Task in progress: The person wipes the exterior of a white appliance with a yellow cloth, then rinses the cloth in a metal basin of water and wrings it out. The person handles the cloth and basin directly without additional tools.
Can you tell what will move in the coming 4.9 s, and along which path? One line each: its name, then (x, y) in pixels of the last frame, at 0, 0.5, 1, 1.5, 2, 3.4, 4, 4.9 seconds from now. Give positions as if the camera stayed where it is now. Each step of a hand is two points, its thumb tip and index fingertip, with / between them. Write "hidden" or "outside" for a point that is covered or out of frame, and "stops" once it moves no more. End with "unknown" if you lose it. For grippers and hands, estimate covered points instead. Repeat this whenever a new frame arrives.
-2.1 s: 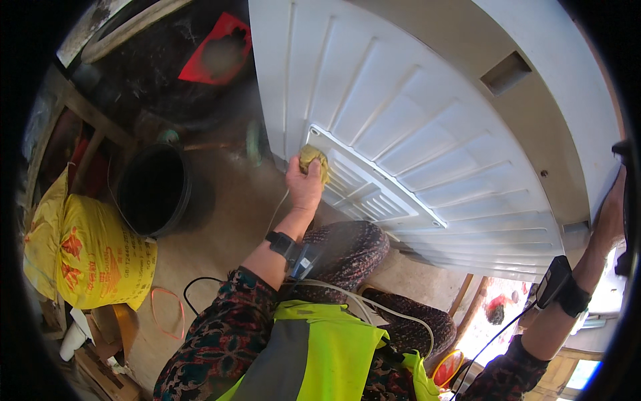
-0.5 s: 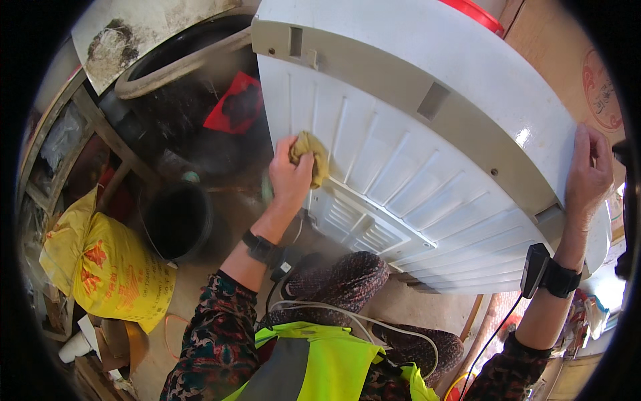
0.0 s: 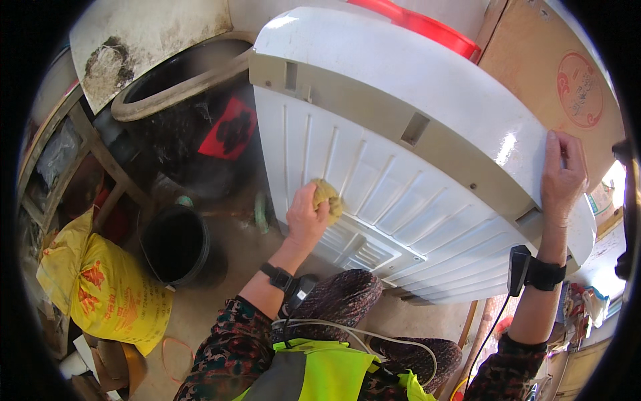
yellow cloth: (327, 200) (327, 179) (313, 151) (289, 131) (286, 134) (270, 158) (293, 157) (258, 115)
left hand: (326, 196)/(318, 180) (321, 173)/(313, 159) (303, 142)/(292, 130) (281, 121)/(269, 111) (284, 121)/(266, 116) (268, 154)/(254, 144) (295, 158)/(277, 143) (258, 116)/(244, 98)

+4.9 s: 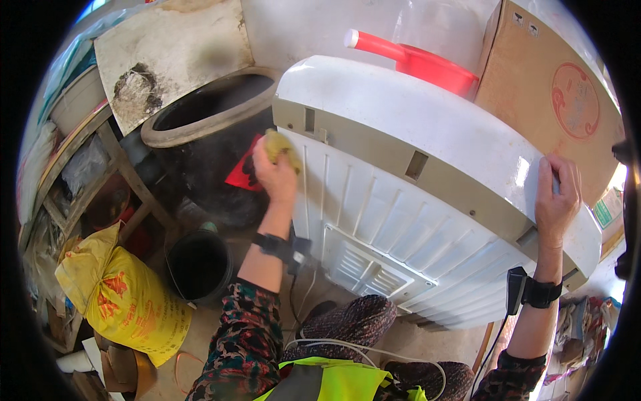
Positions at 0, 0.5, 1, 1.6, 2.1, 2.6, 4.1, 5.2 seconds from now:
yellow cloth: (281, 151) (288, 134) (281, 143) stops
left hand: (282, 152)/(269, 136) (291, 129)/(268, 112) (285, 131)/(270, 121) (276, 124)/(266, 118) (281, 127)/(265, 114) (281, 129)/(270, 118) (284, 128)/(276, 124) (286, 127)/(278, 124)

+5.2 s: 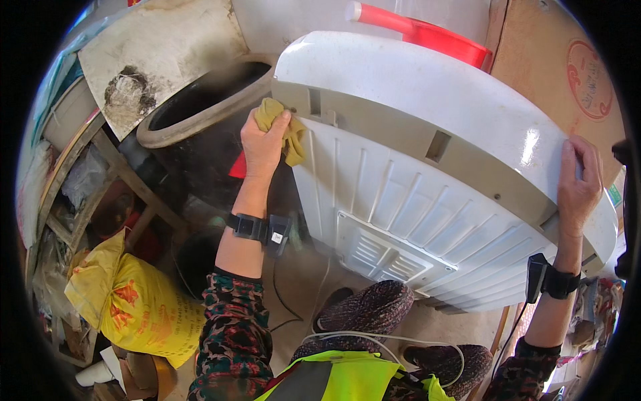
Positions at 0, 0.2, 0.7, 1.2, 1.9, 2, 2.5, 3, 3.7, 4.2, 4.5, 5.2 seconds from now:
yellow cloth: (281, 128) (281, 127) (282, 126) (284, 129) (282, 131) (282, 131) (280, 126) (281, 142) (282, 129) stops
left hand: (287, 112)/(279, 110) (286, 112)/(277, 110) (290, 114)/(278, 109) (289, 116)/(281, 113) (288, 118)/(275, 111) (288, 117)/(275, 110) (288, 111)/(277, 111) (287, 123)/(278, 123) (295, 116)/(275, 109) stops
right hand: (569, 145)/(571, 140) (570, 146)/(572, 141) (573, 147)/(576, 141) (575, 150)/(577, 143) (577, 153)/(578, 145) (577, 153)/(578, 146) (577, 155)/(578, 147) (575, 149)/(577, 144) (575, 154)/(577, 146) (572, 149)/(573, 144) stops

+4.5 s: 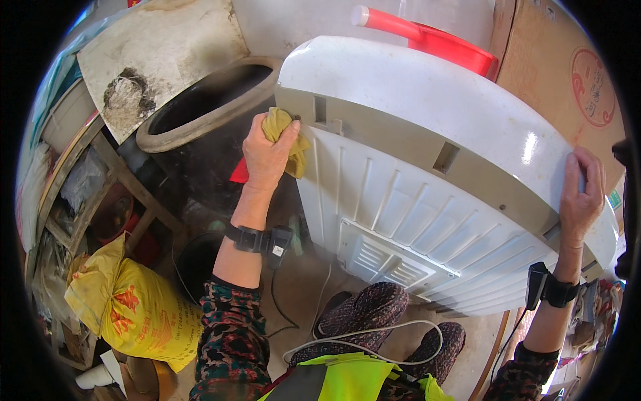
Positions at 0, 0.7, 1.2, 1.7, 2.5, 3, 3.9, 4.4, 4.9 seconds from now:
yellow cloth: (286, 138) (288, 136) (291, 138) (278, 137) (382, 144) (382, 133) (367, 139) (450, 190) (482, 229)
left hand: (295, 123)/(279, 117) (300, 125)/(277, 115) (286, 123)/(266, 118) (283, 129)/(269, 121) (394, 152)/(393, 130) (391, 130)/(381, 108) (380, 120)/(366, 100) (451, 171)/(455, 148) (479, 212)/(490, 199)
right hand: (575, 157)/(577, 153) (572, 155)/(574, 151) (570, 154)/(572, 151) (569, 153)/(572, 152) (566, 152)/(570, 154) stops

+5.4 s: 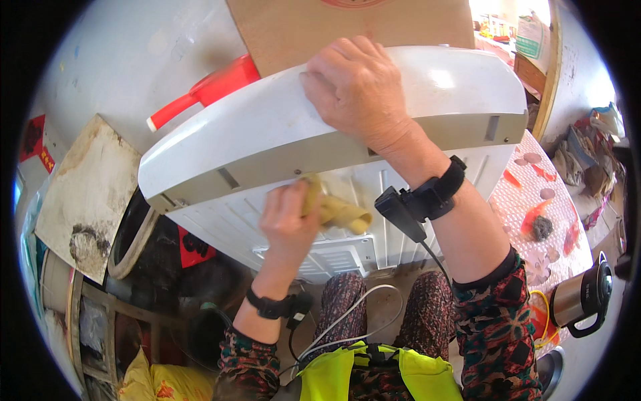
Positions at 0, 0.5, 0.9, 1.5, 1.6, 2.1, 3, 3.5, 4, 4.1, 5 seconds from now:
yellow cloth: (327, 206) (325, 209) (331, 244) (274, 166) (311, 161) (286, 195) (435, 131) (485, 127) (509, 146) (511, 174) (475, 166)
left hand: (314, 194)/(304, 181) (317, 195)/(318, 177) (317, 239)/(320, 221) (206, 202)/(199, 167) (176, 177)/(164, 153) (220, 74)/(199, 66) (226, 55)/(197, 45) (262, 50)/(244, 43) (255, 52)/(238, 46) (255, 52)/(237, 45) (255, 52)/(243, 51)
right hand: (313, 72)/(322, 75) (316, 79)/(319, 77) (352, 249)/(360, 225) (288, 184)/(286, 169) (320, 168)/(319, 151) (303, 200)/(288, 199) (418, 126)/(424, 113) (476, 117)/(490, 103) (496, 138)/(516, 129) (500, 160)/(521, 149) (479, 148)/(486, 137)

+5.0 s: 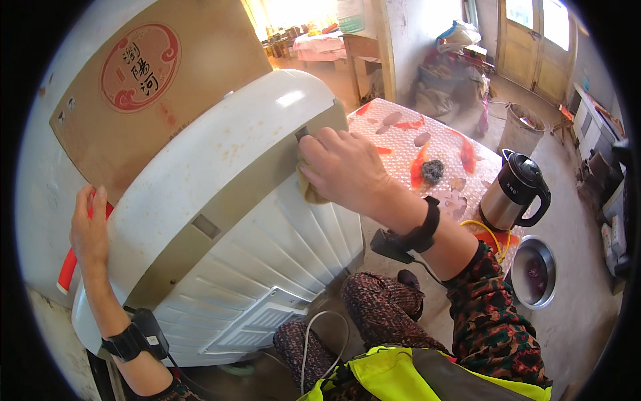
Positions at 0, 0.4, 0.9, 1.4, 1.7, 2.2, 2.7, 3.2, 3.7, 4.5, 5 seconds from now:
yellow cloth: (314, 181) (349, 168) (336, 187) (338, 143) (339, 105) (248, 96) (186, 165) (185, 156) (87, 282) (110, 261) (307, 93)
left hand: (97, 189)/(91, 187) (99, 188)/(96, 189) (98, 190)/(94, 189) (98, 190)/(92, 191) (101, 188)/(95, 189) (107, 190)/(97, 189) (81, 184)/(82, 180) (90, 175)/(85, 173) (134, 359)/(106, 350) (179, 361)/(158, 353) (225, 327)/(205, 311)
right hand: (309, 163)/(310, 149) (346, 152)/(351, 136) (328, 175)/(333, 154) (334, 145)/(349, 117) (329, 99)/(339, 75) (238, 102)/(244, 85) (150, 164)/(159, 144) (150, 155)/(163, 133) (89, 295)/(80, 281) (114, 274)/(99, 269) (301, 89)/(317, 64)

